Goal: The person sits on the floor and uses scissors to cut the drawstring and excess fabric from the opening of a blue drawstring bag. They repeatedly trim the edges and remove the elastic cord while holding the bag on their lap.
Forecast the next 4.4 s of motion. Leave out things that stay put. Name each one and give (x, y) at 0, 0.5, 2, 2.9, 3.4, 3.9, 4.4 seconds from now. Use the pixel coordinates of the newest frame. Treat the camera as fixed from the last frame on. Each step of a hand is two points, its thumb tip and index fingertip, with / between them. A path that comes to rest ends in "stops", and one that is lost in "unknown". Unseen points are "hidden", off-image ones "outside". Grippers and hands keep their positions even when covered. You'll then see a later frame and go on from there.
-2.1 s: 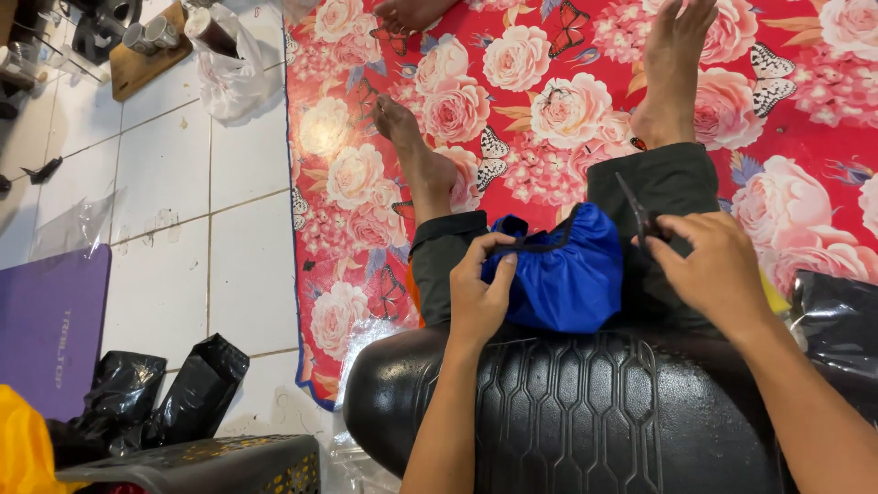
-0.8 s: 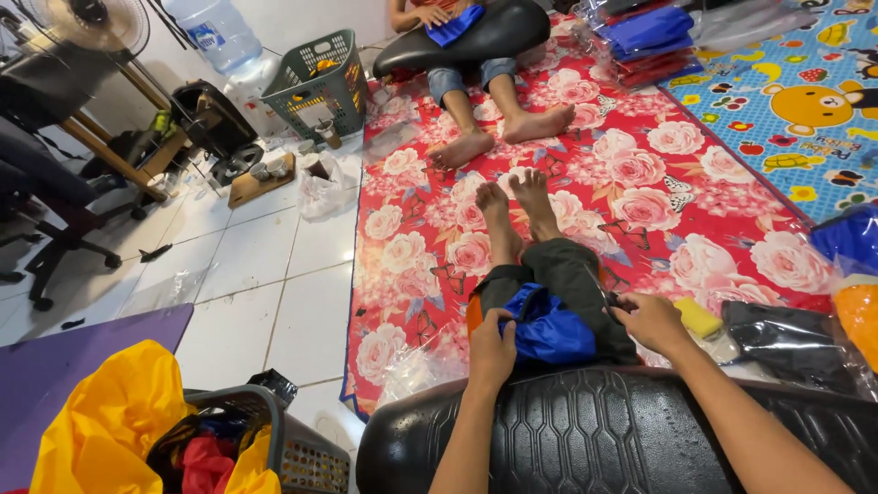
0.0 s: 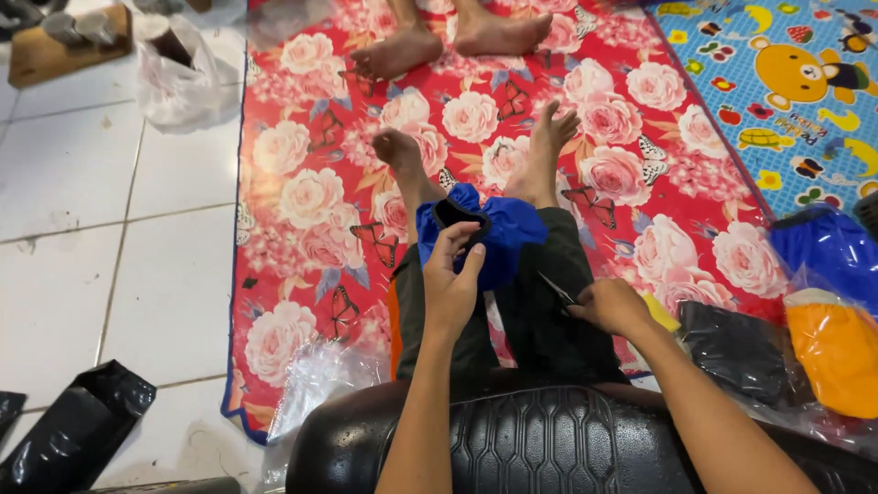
blue fabric bag with black elastic edge: (483, 236) (464, 244) (474, 267) (484, 278) (484, 279) (489, 273) (487, 271)
small black-handled scissors: (565, 298) (550, 299) (582, 321) (549, 306) stops
left hand: (480, 245)/(477, 225) (469, 261)/(462, 224) (477, 282)/(463, 210) (519, 315)/(525, 254) (511, 301)/(512, 242) (498, 278)/(489, 225) (515, 276)/(510, 220)
right hand: (573, 313)/(583, 306) (565, 317)/(570, 302) (606, 325)/(600, 321) (531, 300)/(522, 287) (603, 263)/(636, 208) outside (575, 283)/(574, 259)

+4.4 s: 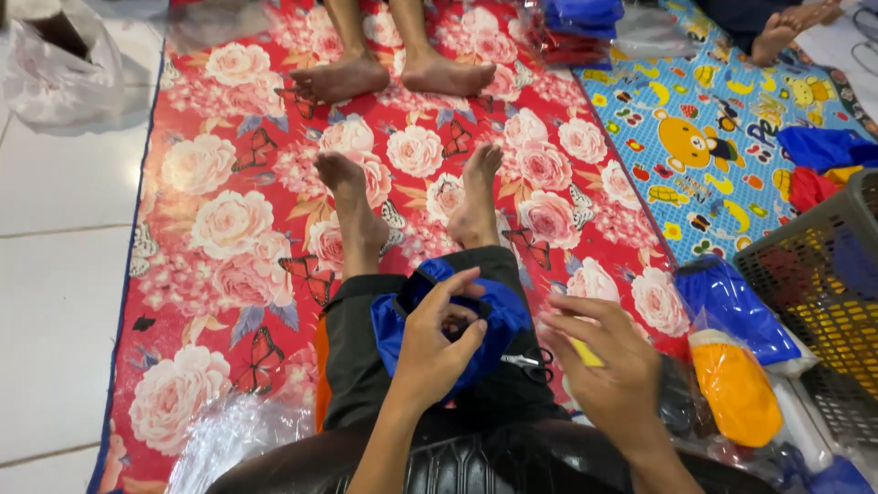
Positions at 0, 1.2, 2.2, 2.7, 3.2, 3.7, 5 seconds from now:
blue fabric bag with black elastic edge: (453, 324) (421, 329) (429, 332) (419, 326) (411, 325) stops
small black-handled scissors: (530, 364) hidden (524, 363) (551, 293) (497, 329) stops
left hand: (481, 329)/(477, 274) (490, 346)/(510, 305) (463, 344)/(454, 295) (453, 328)/(444, 279) (442, 319)/(427, 272) (444, 318)/(426, 270) (438, 314)/(420, 264)
right hand: (542, 338)/(545, 316) (496, 335)/(505, 333) (530, 377)/(527, 370) (572, 312)/(574, 292) (532, 363)/(533, 321) (523, 357)/(525, 318) (531, 358)/(531, 323)

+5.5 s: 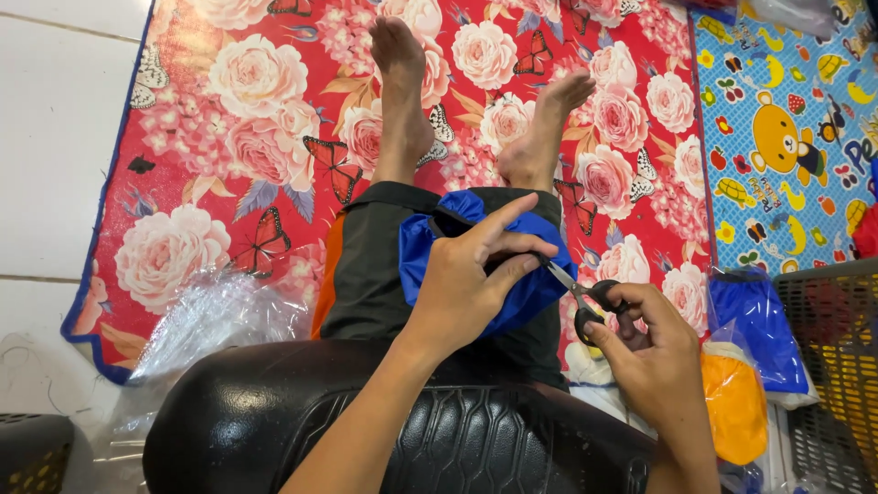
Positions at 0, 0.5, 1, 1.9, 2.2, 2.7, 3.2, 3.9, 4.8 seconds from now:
blue fabric bag with black elastic edge: (486, 261) (485, 264) (484, 267) (485, 275) (488, 280) (484, 288) (467, 271) (492, 287) (520, 305)
small black-handled scissors: (583, 295) (590, 291) (596, 295) (629, 276) (554, 319) (544, 353) (544, 353) (544, 353) hidden
left hand: (531, 263)/(534, 198) (534, 264)/(534, 198) (533, 265)/(531, 199) (518, 262)/(518, 198) (505, 257)/(513, 187) (512, 276)/(537, 221) (538, 318)/(589, 253) (546, 286)/(551, 281) (527, 308)/(513, 307)
right hand: (589, 333)/(603, 302) (595, 326)/(615, 300) (599, 327)/(619, 301) (622, 304)/(640, 284) (546, 334)/(559, 325) (580, 333)/(575, 324) (554, 314)/(589, 247) (576, 297)/(571, 278) (605, 311)/(611, 329)

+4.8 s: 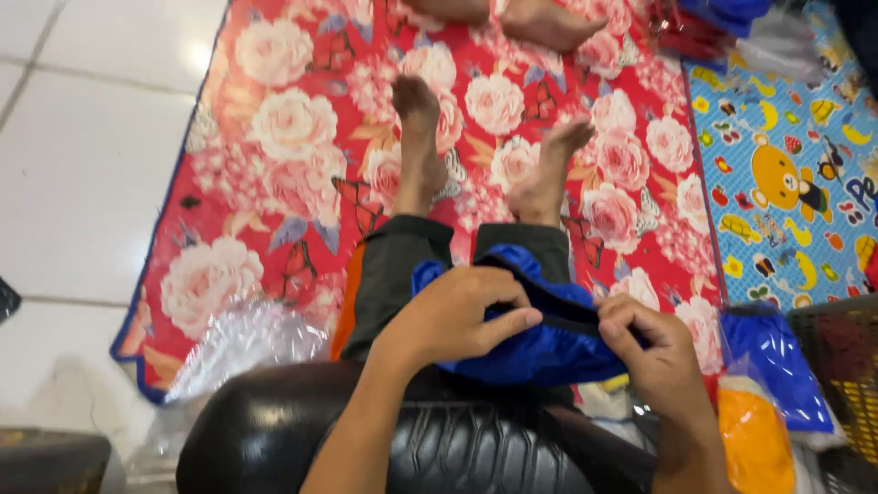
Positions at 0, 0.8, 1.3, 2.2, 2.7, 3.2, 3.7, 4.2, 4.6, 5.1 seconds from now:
blue fabric bag with black elastic edge: (524, 318) (536, 313) (532, 309) (567, 318) (539, 317) (535, 320) (541, 323) (552, 321) (556, 321) (564, 328)
left hand: (531, 318)/(518, 318) (475, 244)/(453, 268) (460, 235)/(442, 266) (498, 315)/(516, 301) (505, 308)/(528, 269) (514, 332)/(535, 282) (504, 314)/(522, 280) (520, 307)/(514, 279) (510, 310)/(531, 263) (515, 320)/(540, 258)
right hand: (602, 329)/(609, 345) (661, 307)/(659, 318) (682, 298)/(676, 306) (727, 294)/(718, 301) (646, 340)/(649, 322) (596, 327)/(584, 332) (634, 322)/(622, 322) (656, 314)/(641, 319) (654, 317)/(656, 314) (687, 312)/(689, 314)

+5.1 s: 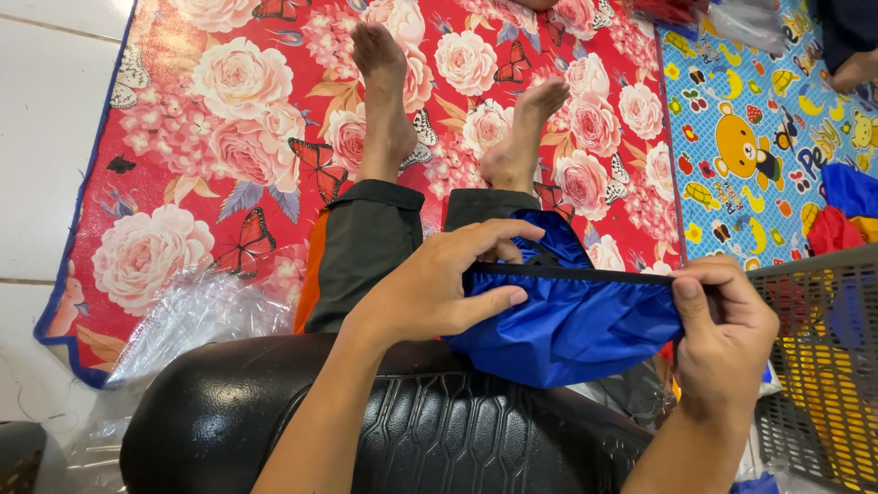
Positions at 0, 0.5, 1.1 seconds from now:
left hand: (512, 300)/(537, 235) (496, 248)/(522, 215) (503, 272)/(531, 211)
right hand: (677, 281)/(678, 284) (719, 276)/(726, 278) (709, 264)/(719, 264)

